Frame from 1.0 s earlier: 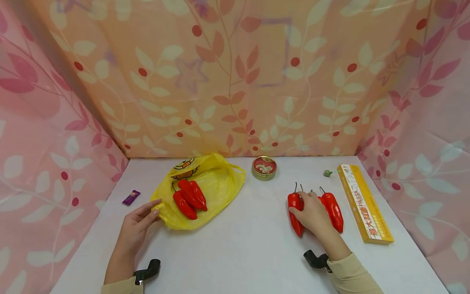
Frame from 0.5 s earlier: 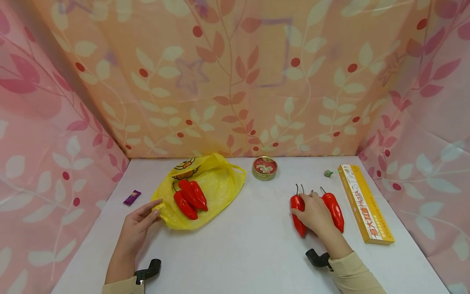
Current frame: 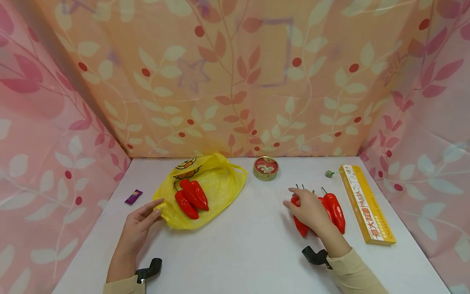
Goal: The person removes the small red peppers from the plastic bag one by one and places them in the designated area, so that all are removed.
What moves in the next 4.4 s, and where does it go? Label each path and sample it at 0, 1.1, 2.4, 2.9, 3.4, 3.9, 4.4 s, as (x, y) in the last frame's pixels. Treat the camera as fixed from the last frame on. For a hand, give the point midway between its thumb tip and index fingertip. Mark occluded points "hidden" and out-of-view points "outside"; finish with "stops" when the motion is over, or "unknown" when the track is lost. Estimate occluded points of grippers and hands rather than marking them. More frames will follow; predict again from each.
right hand: (286, 197) (242, 186) (191, 182) (187, 188) (188, 190) (191, 190) (199, 191)

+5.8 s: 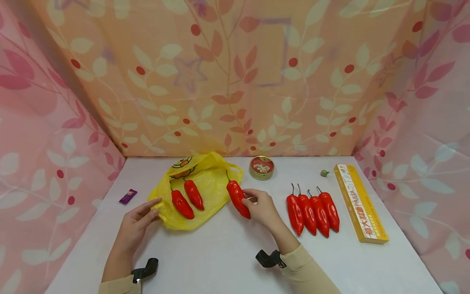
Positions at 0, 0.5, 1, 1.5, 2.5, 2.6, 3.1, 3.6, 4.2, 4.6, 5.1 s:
small red pepper: (238, 198) (261, 207) (278, 212) stops
right hand: (241, 196) (265, 205) (282, 210) (288, 213) (236, 189) (231, 187) (212, 180) (194, 180) (185, 188) (184, 193) (189, 189)

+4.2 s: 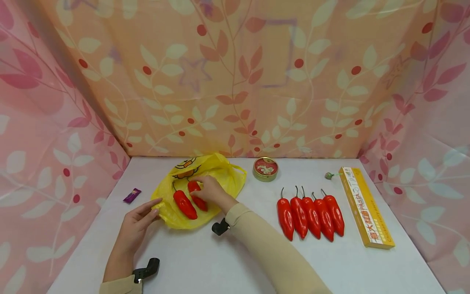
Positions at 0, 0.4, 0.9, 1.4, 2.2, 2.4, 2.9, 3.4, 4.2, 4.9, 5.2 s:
small red pepper: (197, 195) (197, 194) (199, 193) (204, 195) (219, 202) (226, 204) (246, 206) (267, 212) (272, 223) (271, 216) (271, 216)
right hand: (188, 188) (187, 193) (192, 189) (195, 188) (211, 188) (220, 189) (242, 189) (262, 196) (266, 205) (259, 197) (245, 191)

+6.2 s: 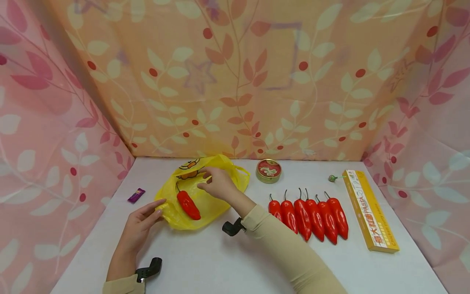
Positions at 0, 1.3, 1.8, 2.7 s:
small red pepper: (188, 205) (188, 197) (199, 192) (244, 206)
right hand: (196, 180) (184, 198) (191, 190) (236, 194)

